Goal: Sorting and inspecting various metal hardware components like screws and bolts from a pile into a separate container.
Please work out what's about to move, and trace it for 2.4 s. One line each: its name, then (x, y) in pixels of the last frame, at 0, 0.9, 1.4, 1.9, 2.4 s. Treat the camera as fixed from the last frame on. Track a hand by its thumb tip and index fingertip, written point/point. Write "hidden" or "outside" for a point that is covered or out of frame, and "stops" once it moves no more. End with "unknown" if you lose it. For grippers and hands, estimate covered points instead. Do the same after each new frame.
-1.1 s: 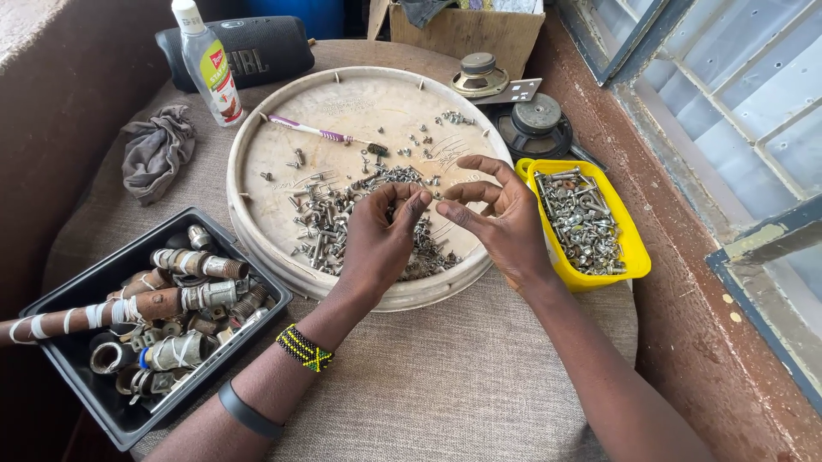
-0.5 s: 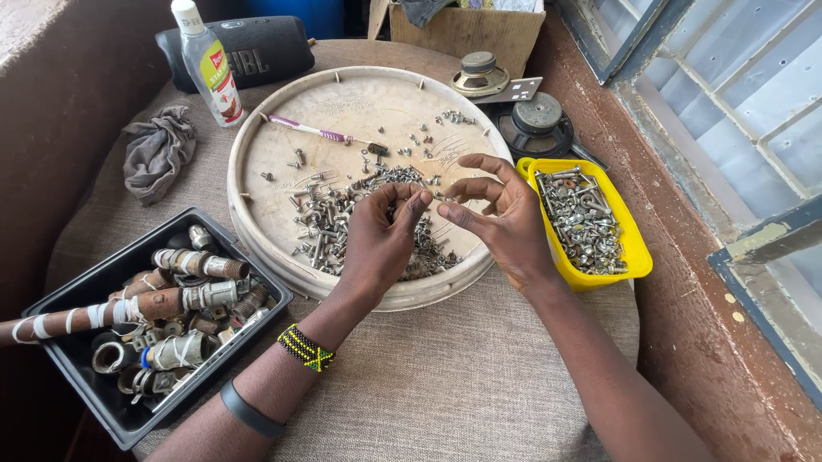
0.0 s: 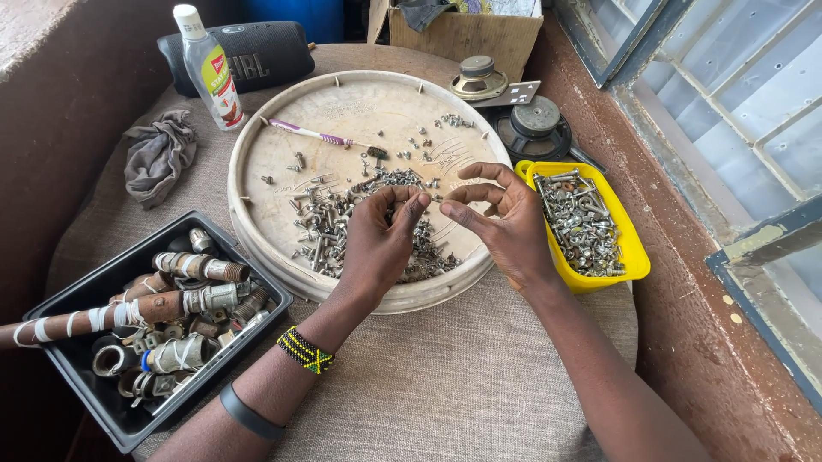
small metal screw: (437, 199) (422, 225) (636, 148) hidden hidden
small metal screw: hidden hidden hidden (431, 185) (589, 153)
left hand: (427, 193)/(428, 201) (415, 186)/(414, 191) (424, 189)/(394, 220) (439, 196)/(438, 202) (390, 195)/(415, 176)
right hand: (439, 210)/(459, 175) (419, 225)/(421, 223) (642, 155)/(646, 144) (453, 214)/(443, 191) (596, 157)/(600, 142)

